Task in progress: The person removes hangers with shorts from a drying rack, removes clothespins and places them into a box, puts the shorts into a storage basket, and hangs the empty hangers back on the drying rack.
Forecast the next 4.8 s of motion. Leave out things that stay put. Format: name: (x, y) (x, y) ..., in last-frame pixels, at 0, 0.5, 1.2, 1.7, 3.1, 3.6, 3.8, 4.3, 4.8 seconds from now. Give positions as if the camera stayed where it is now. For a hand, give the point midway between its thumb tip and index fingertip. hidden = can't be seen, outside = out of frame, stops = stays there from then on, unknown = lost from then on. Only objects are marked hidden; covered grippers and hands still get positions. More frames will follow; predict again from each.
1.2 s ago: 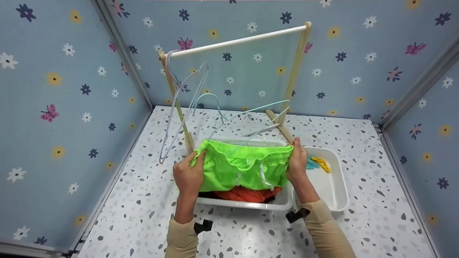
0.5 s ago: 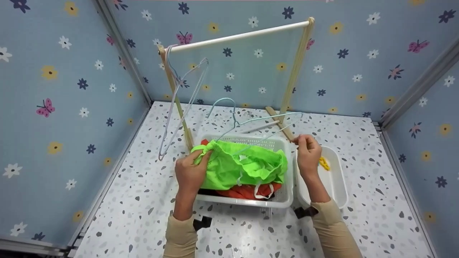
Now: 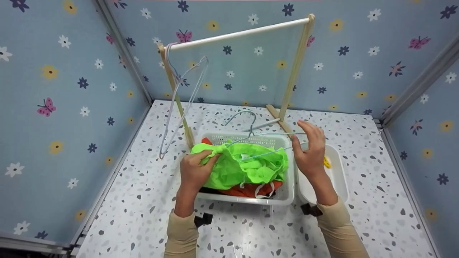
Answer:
light turquoise wire hanger: (257, 141) (266, 151) (280, 151) (286, 151) (287, 136) (288, 121) (290, 115) (275, 105) (263, 97)
left hand: (214, 151) (225, 151) (219, 152) (212, 149) (211, 155) (202, 155) (190, 152) (145, 121) (161, 93)
right hand: (291, 128) (293, 142) (311, 146) (318, 148) (316, 147) (295, 145) (291, 137) (281, 125) (267, 117)

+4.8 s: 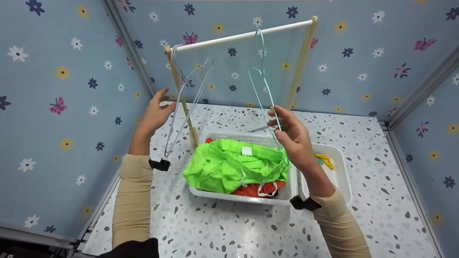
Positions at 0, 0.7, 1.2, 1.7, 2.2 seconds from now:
light turquoise wire hanger: (265, 97) (250, 94) (229, 94) (220, 91) (213, 93)
left hand: (167, 93) (177, 84) stops
right hand: (269, 116) (254, 109) (234, 103) (226, 98) (224, 102)

